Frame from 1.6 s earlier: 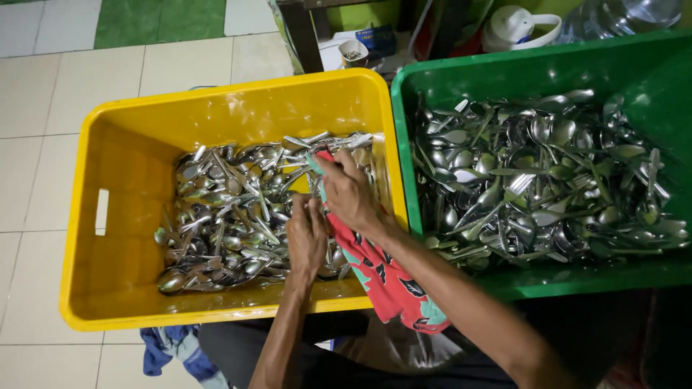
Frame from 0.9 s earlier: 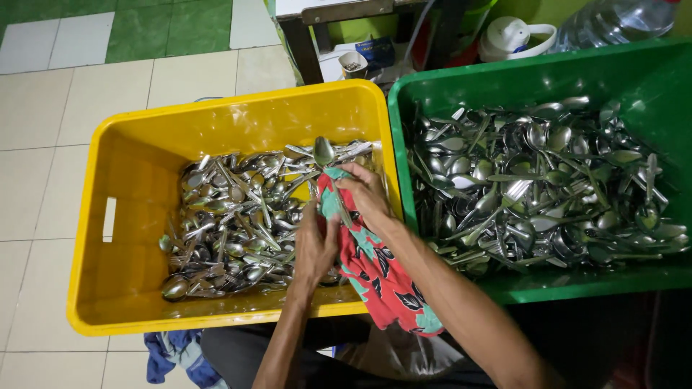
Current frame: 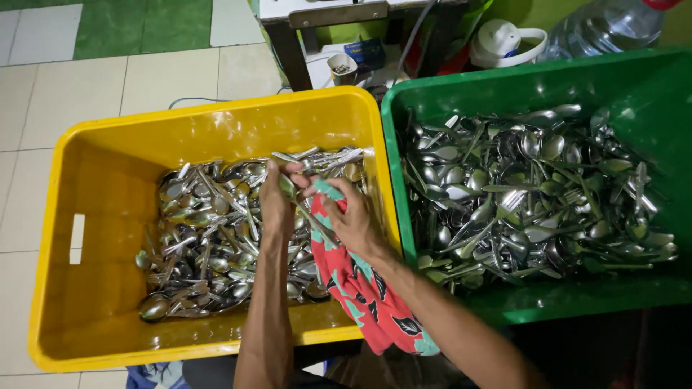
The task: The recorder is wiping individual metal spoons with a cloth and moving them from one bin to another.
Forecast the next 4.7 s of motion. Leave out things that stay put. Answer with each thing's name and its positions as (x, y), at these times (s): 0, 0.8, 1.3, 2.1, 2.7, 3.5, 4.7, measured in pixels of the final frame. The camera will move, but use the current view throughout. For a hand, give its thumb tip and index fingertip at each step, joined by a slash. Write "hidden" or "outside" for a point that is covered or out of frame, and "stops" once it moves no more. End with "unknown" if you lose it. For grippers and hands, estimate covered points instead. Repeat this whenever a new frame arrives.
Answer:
red floral cloth: (360, 286) (371, 307) (368, 276) (362, 286) (364, 301) (363, 290) (366, 301)
metal spoon: (305, 211) (278, 206) (302, 208) (304, 192) (275, 206) (314, 199) (302, 199)
left hand: (267, 162)/(300, 165) (238, 174)/(259, 178) (259, 152)/(298, 158) (299, 163)/(325, 175) (233, 164)/(268, 172) (301, 168)/(330, 178) (283, 170)/(305, 177)
right hand: (325, 200)/(322, 186) (311, 244)/(297, 233) (331, 194)/(348, 185) (311, 203)/(306, 185) (301, 225)/(310, 221) (322, 196)/(317, 213) (318, 238)/(323, 232)

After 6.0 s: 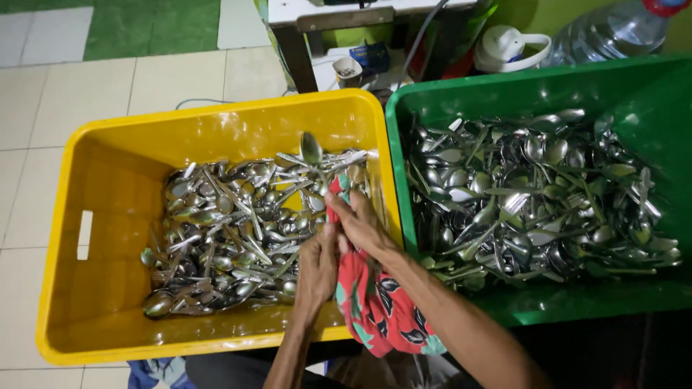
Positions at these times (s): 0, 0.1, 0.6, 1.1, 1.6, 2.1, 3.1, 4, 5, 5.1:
red floral cloth: (376, 297) (373, 294) (365, 305) (368, 288) (370, 289) (375, 299) (375, 298) (365, 317) stops
metal spoon: (319, 168) (325, 162) (295, 182) (307, 188) (312, 211) (312, 228) (312, 198) (228, 192) hidden hidden
left hand: (329, 227)/(345, 255) (324, 230)/(334, 238) (302, 188)/(331, 185) (296, 209)/(313, 216) (300, 231)/(310, 226) (307, 246)/(314, 231) (327, 243)/(297, 211) (243, 194)/(259, 206) (328, 122)/(324, 111) (310, 141)/(309, 138)
right hand: (326, 195)/(336, 222) (333, 191)/(337, 212) (317, 221)/(325, 231) (338, 184)/(344, 171) (336, 181)/(335, 177) (314, 214)/(307, 209) (311, 205)/(316, 204) (303, 257)/(295, 247) (331, 271)/(307, 253) (322, 274)/(317, 273)

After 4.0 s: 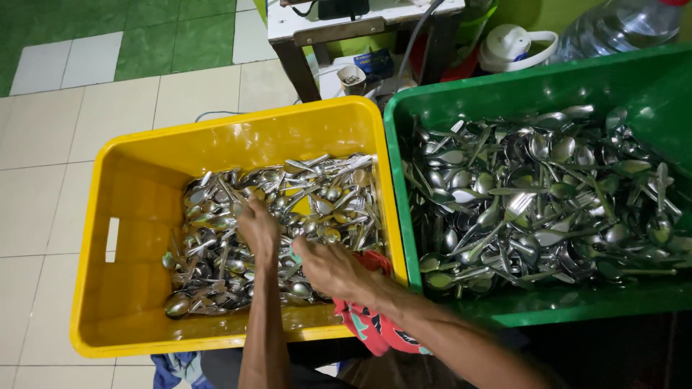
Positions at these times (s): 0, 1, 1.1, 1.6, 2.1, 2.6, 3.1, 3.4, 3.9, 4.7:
red floral cloth: (373, 319) (376, 323) (377, 319) (370, 328) (370, 322) (368, 301) (380, 268) (385, 299) stops
metal spoon: hidden hidden hidden hidden hidden (273, 202) (295, 203) (306, 214) (318, 210) (306, 211)
left hand: (254, 198)/(271, 210) (331, 127)/(328, 116) (317, 146)/(316, 143) (307, 182)/(306, 184) (277, 184)/(271, 186) (263, 218)/(254, 208) (289, 222)/(295, 226) (305, 222)/(318, 234) (308, 223)/(322, 234) (303, 226)/(314, 234)
right hand: (312, 259)/(304, 250) (339, 274)/(316, 255) (331, 276)/(326, 275) (326, 282)/(315, 260) (331, 274)/(315, 250) (324, 221)/(329, 218) (357, 164)/(349, 153) (316, 200)/(312, 187) (331, 191)/(329, 188) (314, 210)/(309, 209)

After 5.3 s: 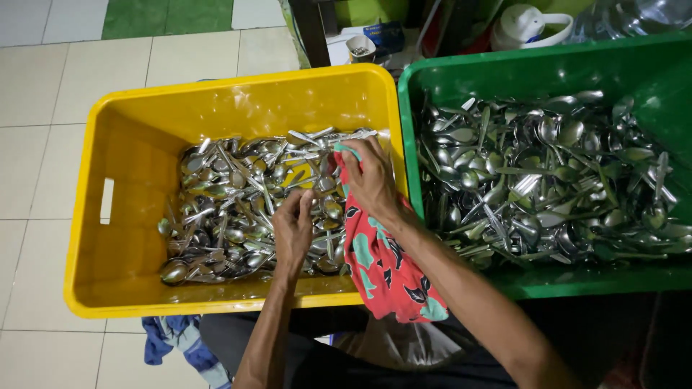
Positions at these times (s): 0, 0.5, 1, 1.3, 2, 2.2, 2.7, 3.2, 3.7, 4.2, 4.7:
red floral cloth: (384, 259) (382, 259) (384, 259) (389, 271) (385, 264) (385, 265) (382, 262) (369, 258) (371, 260) (375, 275) (373, 273)
metal spoon: (321, 176) (326, 187) (331, 183) (325, 172) (322, 186) (324, 177) (311, 168) (321, 171) (329, 164) (315, 203) (298, 214)
left hand: (306, 194)/(317, 196) (319, 203)/(327, 199) (322, 210)/(334, 194) (317, 203)/(328, 194) (307, 203)/(318, 196) (315, 204)/(320, 199) (314, 202)/(315, 199) (335, 203)/(336, 209) (352, 213)/(338, 222) (316, 201)/(316, 214) (273, 193)/(282, 204)
right hand: (348, 150)/(340, 144) (342, 158)/(339, 148) (344, 158)/(341, 146) (328, 187)/(317, 185) (345, 157)/(339, 152) (342, 160)/(338, 155) (337, 162)/(338, 158) (330, 174)/(333, 176) (330, 175)/(336, 164) (318, 218)/(315, 209) (318, 233)/(318, 223)

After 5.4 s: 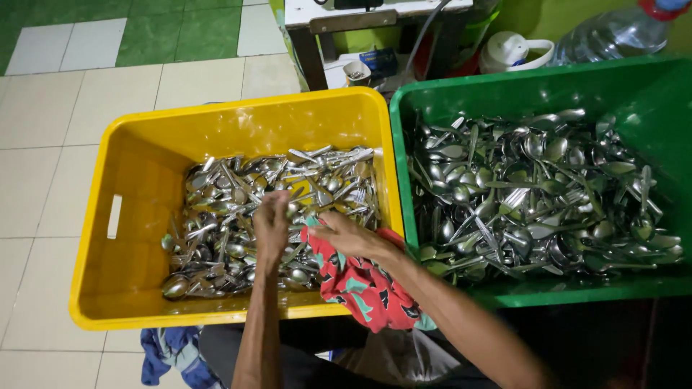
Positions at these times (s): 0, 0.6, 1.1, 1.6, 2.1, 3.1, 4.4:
red floral cloth: (362, 281) (363, 281) (368, 283) (367, 278) (370, 288) (368, 309) (362, 276)
metal spoon: (294, 214) (281, 200) (316, 198) (324, 207) (422, 188) hidden hidden
left hand: (287, 197)/(289, 193) (278, 203)/(294, 203) (314, 221)/(328, 230) (318, 228)/(327, 237) (395, 169)/(373, 121) (299, 196)/(305, 186) (287, 203)/(290, 208)
right hand: (316, 230)/(323, 236) (325, 219)/(325, 213) (319, 214)/(320, 208) (337, 193)/(332, 185) (337, 257)/(335, 251) (336, 260)/(335, 260) (322, 204)/(323, 216)

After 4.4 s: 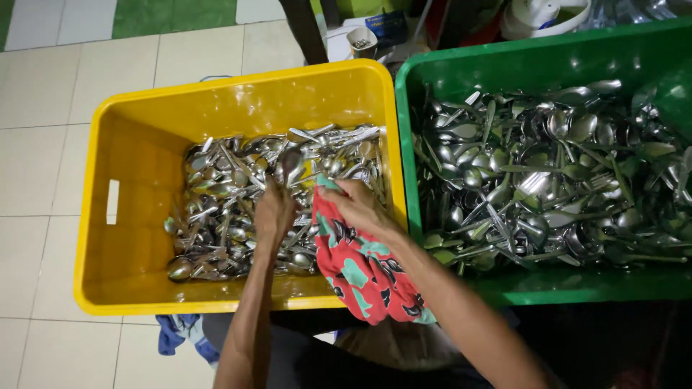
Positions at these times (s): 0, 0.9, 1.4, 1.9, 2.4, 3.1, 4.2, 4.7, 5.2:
red floral cloth: (362, 268) (384, 291) (372, 264) (374, 280) (376, 274) (373, 271) (371, 269) (375, 263) (374, 260)
metal spoon: (289, 171) (291, 197) (297, 190) (307, 181) (311, 197) (317, 194) (320, 189) (321, 184) (322, 181)
left hand: (287, 189)/(290, 195) (287, 220)/(285, 220) (290, 212)/(294, 218) (298, 209)/(303, 212) (303, 213)/(311, 220) (315, 215)/(317, 222) (332, 320)/(325, 310) unknown
right hand: (320, 193)/(322, 205) (360, 266)/(353, 253) (340, 189)/(348, 186) (312, 197)/(309, 189) (327, 181)/(325, 172) (327, 178)/(327, 168) (337, 190)/(342, 189) (341, 187)/(349, 190) (338, 181)/(344, 184)

